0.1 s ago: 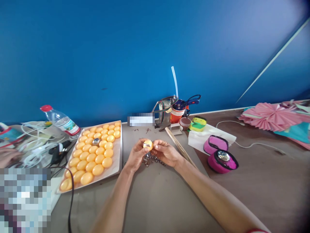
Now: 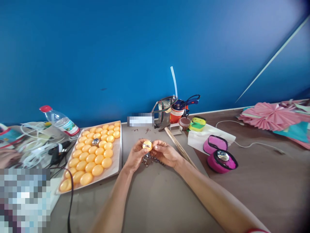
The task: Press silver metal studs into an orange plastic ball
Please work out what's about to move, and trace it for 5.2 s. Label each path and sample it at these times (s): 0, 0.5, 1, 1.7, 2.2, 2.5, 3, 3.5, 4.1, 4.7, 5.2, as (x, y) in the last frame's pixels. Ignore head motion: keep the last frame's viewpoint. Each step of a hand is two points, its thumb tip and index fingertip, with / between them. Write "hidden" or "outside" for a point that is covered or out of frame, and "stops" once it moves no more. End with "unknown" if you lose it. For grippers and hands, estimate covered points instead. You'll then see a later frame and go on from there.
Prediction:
orange plastic ball with silver studs: (147, 146) (147, 146) (147, 146) (147, 146) (147, 145) (147, 145) (146, 142) (143, 139) (145, 140) stops
left hand: (148, 149)/(148, 143) (149, 150)/(147, 142) (149, 150)/(148, 143) (148, 149)/(148, 143) (149, 149)/(148, 143) (150, 149)/(148, 143) (145, 145)/(146, 137) (144, 144)/(142, 133) (146, 145)/(144, 134) stops
right hand: (155, 147)/(155, 147) (155, 148)/(155, 147) (153, 148)/(154, 148) (153, 148)/(155, 147) (152, 147)/(154, 147) (151, 147)/(154, 147) (155, 141)/(156, 142) (152, 153)/(150, 151) (152, 154)/(152, 156) (155, 148)/(153, 150) (156, 140)/(157, 142)

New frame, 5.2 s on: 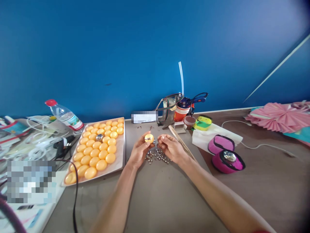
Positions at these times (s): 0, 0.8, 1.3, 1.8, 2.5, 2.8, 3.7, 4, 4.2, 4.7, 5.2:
left hand: (150, 142)/(149, 132) (153, 144)/(151, 138) (153, 144)/(151, 138) (152, 144)/(152, 138) (152, 145)/(151, 138) (154, 145)/(152, 138) (150, 142)/(150, 134) (151, 142)/(151, 136) (152, 142)/(151, 136) (151, 142)/(151, 137) (148, 140)/(146, 132)
right hand: (161, 137)/(161, 139) (159, 142)/(159, 142) (159, 142)/(160, 143) (158, 143)/(159, 143) (157, 143)/(159, 143) (156, 142)/(159, 143) (159, 142)/(156, 135) (158, 145)/(150, 139) (159, 145)/(151, 139) (159, 146)/(150, 140) (161, 142)/(156, 142)

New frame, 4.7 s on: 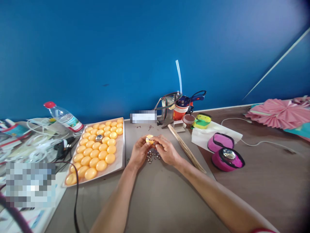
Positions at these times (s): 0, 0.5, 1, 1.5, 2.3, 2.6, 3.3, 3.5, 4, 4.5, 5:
left hand: (150, 142)/(150, 137) (147, 140)/(145, 132) (146, 139)/(145, 133) (147, 140)/(145, 132) (143, 137)/(147, 133) (146, 138)/(150, 135) (149, 140)/(151, 138) stops
right hand: (158, 145)/(149, 140) (160, 141)/(155, 141) (156, 148)/(154, 147) (157, 149)/(156, 151) (159, 138)/(159, 138) (157, 140)/(159, 140) (156, 142)/(157, 142) stops

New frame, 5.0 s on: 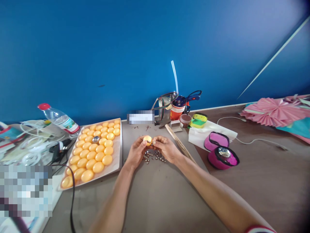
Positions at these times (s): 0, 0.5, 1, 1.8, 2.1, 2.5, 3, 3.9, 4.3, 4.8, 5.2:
left hand: (146, 141)/(149, 138) (150, 144)/(149, 139) (142, 139)/(145, 134) (148, 142)/(146, 135) (147, 142)/(146, 136) (148, 141)/(146, 135) (148, 142)/(144, 134) (144, 141)/(144, 132) (147, 143)/(145, 133) (148, 142)/(146, 135) (149, 142)/(148, 136)

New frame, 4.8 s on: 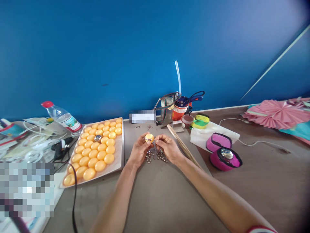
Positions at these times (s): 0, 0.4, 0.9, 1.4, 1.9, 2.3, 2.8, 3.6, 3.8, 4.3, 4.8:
left hand: (150, 142)/(148, 134) (151, 142)/(150, 135) (152, 142)/(150, 135) (152, 142)/(150, 135) (151, 143)/(150, 135) (152, 143)/(150, 136) (154, 144)/(151, 137) (145, 138)/(146, 133) (146, 139)/(147, 134) (145, 139)/(146, 135) (143, 138)/(145, 134)
right hand: (155, 141)/(157, 141) (155, 141)/(156, 141) (155, 142)/(156, 142) (155, 142)/(156, 142) (155, 141)/(157, 142) (155, 142)/(157, 143) (156, 142)/(158, 142) (154, 149)/(155, 147) (155, 150)/(155, 147) (158, 148)/(156, 149) (159, 146)/(159, 145)

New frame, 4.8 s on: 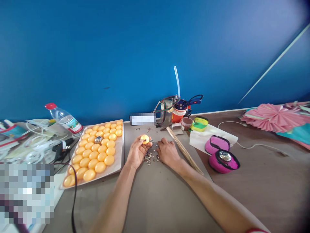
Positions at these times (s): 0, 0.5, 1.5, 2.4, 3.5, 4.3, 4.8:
orange plastic ball with silver studs: (145, 139) (145, 139) (146, 140) (149, 141) stops
left hand: (143, 140)/(145, 136) (144, 141)/(145, 136) (144, 141)/(146, 136) (147, 142)/(150, 138) (148, 142)/(151, 137) (149, 142)/(152, 139) (151, 143)/(153, 139)
right hand: (158, 148)/(159, 147) (160, 146)/(158, 147) (157, 142)/(157, 140) (154, 143)/(156, 145) stops

